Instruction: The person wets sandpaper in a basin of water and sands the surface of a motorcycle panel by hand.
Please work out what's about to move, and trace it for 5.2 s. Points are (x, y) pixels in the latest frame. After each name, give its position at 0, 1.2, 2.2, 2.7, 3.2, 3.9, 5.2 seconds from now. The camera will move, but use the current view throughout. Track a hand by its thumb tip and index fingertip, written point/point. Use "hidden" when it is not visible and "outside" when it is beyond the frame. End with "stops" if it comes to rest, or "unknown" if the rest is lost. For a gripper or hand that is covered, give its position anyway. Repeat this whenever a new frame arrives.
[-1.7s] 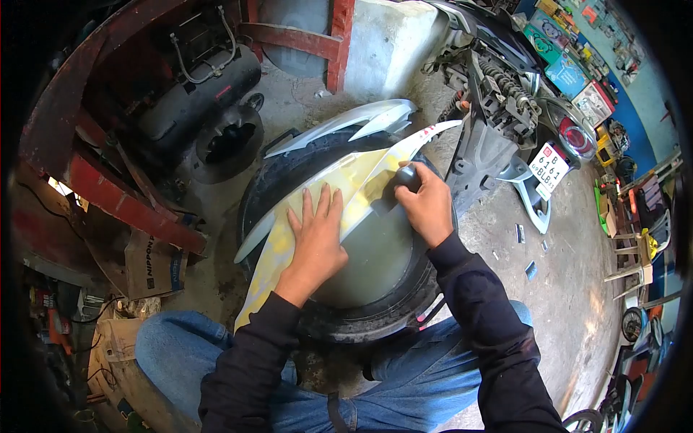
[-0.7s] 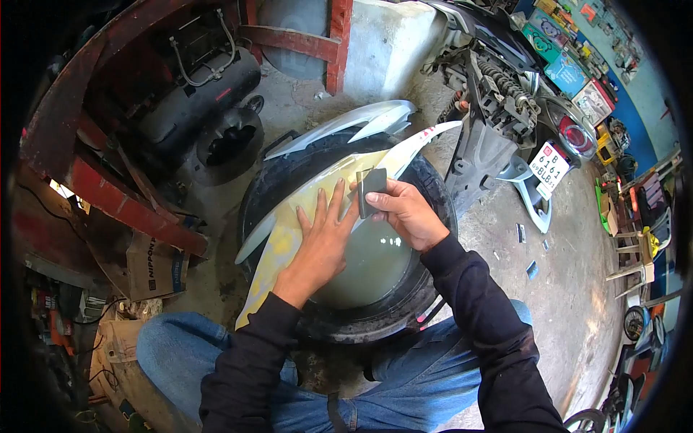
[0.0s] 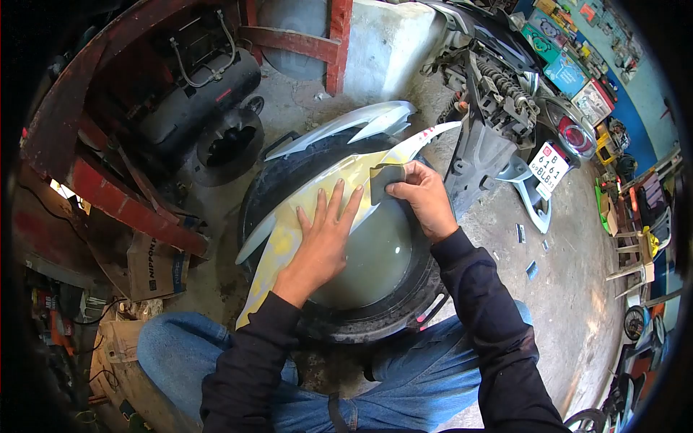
small folded dark sandpaper: (387, 182) (375, 200) (376, 213) (375, 191) (382, 192) (368, 207) (372, 186)
left hand: (330, 247)/(359, 187) (333, 246)/(365, 200) (333, 246)/(366, 210) (336, 243)/(340, 193) (333, 245)/(330, 190) (336, 244)/(331, 193) (336, 251)/(324, 200)
right hand: (389, 186)/(390, 163) (378, 204)/(370, 180) (381, 201)/(382, 196) (383, 200)/(382, 189) (372, 217)/(363, 199) (360, 233)/(352, 218) (369, 203)/(364, 187)

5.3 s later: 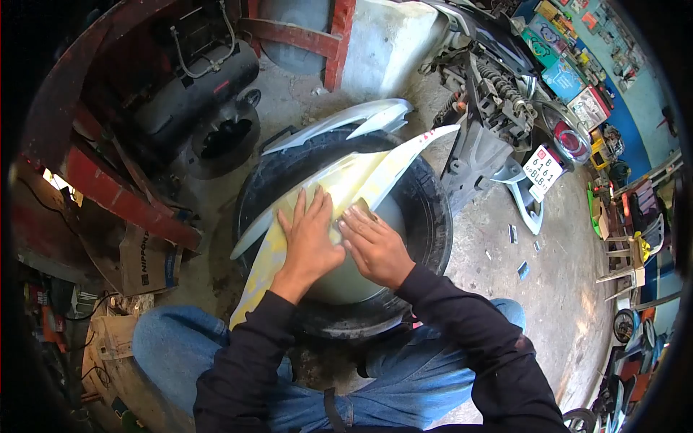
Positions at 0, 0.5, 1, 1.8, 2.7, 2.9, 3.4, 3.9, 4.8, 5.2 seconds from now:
small folded dark sandpaper: (357, 212) (353, 210) (358, 205) (377, 193) (387, 180) (394, 173) (385, 174) (362, 196) (358, 200) (373, 180)
right hand: (349, 238)/(341, 224) (349, 236)/(343, 219) (354, 229)/(347, 213) (373, 211)/(372, 193) (377, 199)/(376, 182) (386, 187)/(388, 168) (376, 191)/(378, 173) (361, 209)/(360, 194) (359, 218)/(354, 204) (371, 196)/(368, 181)

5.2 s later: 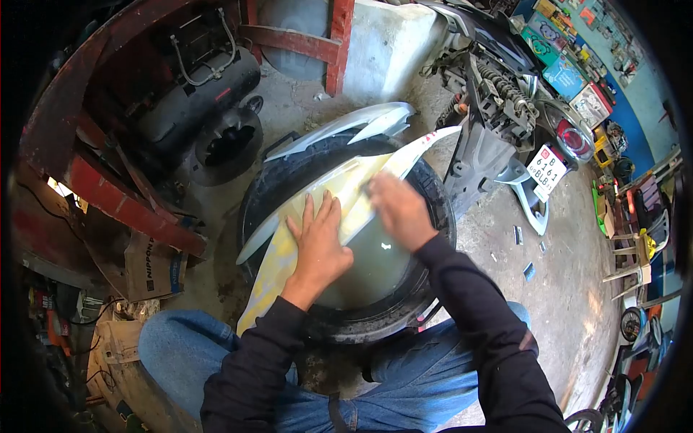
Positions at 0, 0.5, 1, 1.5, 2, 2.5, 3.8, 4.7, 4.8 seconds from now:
small folded dark sandpaper: (375, 185) (364, 201) (355, 216) (389, 180) (386, 170) (383, 179) (377, 197) (388, 188) (397, 175)
right hand: (373, 201)/(370, 186) (366, 216)/(362, 202) (356, 236)/(352, 223) (400, 174)/(389, 168) (401, 181)/(388, 158) (398, 199)/(379, 177) (382, 217)/(368, 197) (389, 208)/(379, 188) (393, 193)/(387, 173)

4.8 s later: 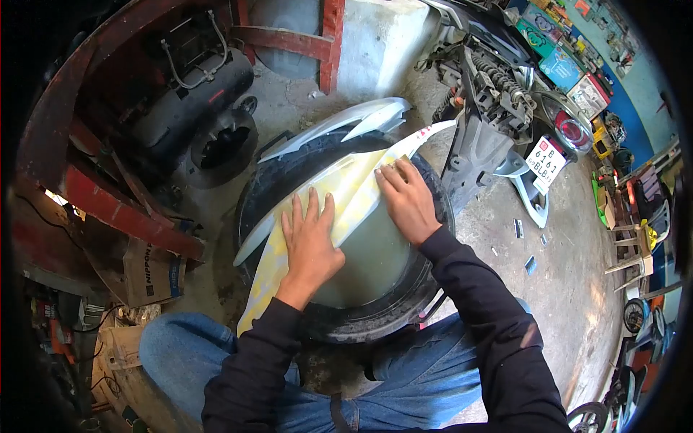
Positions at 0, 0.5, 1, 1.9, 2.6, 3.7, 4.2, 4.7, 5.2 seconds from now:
small folded dark sandpaper: (392, 171) (390, 168) (390, 168) (387, 166) (384, 167) (379, 189) stops
right hand: (388, 190)/(381, 170) (389, 186)/(381, 167) (389, 193)/(380, 172) (384, 187)/(375, 168) (382, 191)/(371, 172) (383, 206)/(372, 187) (380, 211)/(373, 191) stops

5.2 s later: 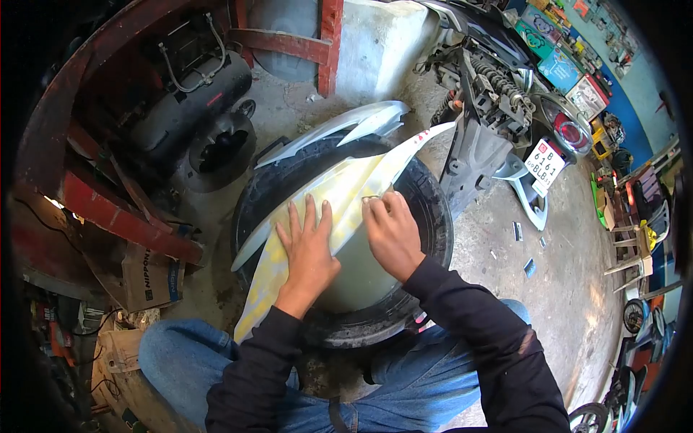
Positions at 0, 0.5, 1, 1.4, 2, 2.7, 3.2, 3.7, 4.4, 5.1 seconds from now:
small folded dark sandpaper: (377, 197) (375, 197) (375, 191) (384, 173) (380, 182) (389, 170) (393, 175) (393, 178) (375, 189) (372, 187)
right hand: (373, 216)/(367, 198) (373, 219)/(364, 199) (372, 212)/(366, 192) (377, 199)/(372, 177) (376, 201)/(372, 181) (388, 193)/(379, 172) (389, 199)/(382, 178) (385, 206)/(379, 186) (373, 214)/(364, 194) (373, 213)/(359, 191)

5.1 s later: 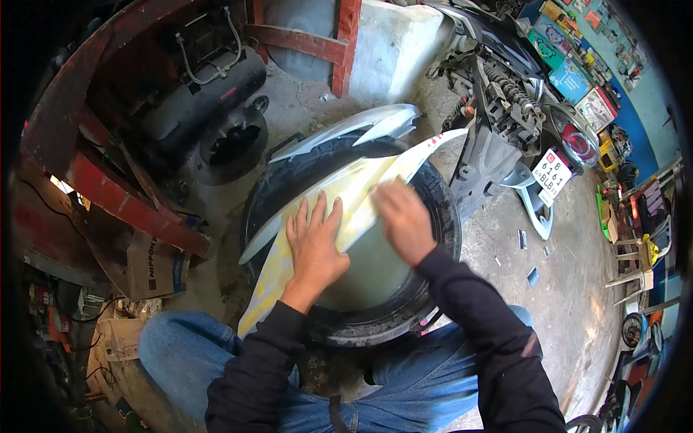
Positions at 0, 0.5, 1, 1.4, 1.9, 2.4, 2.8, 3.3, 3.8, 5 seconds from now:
small folded dark sandpaper: (386, 187) (389, 179) (378, 193) (377, 191) (391, 178) (383, 185) (386, 183) (392, 175) (380, 192) (392, 239)
right hand: (385, 213)/(373, 191) (389, 201)/(382, 179) (381, 217)/(371, 197) (374, 219)/(367, 198) (387, 203)/(378, 179) (387, 209)/(374, 188) (385, 207)/(376, 185) (381, 214)/(375, 192) (378, 216)/(371, 193) (394, 235)/(390, 224)

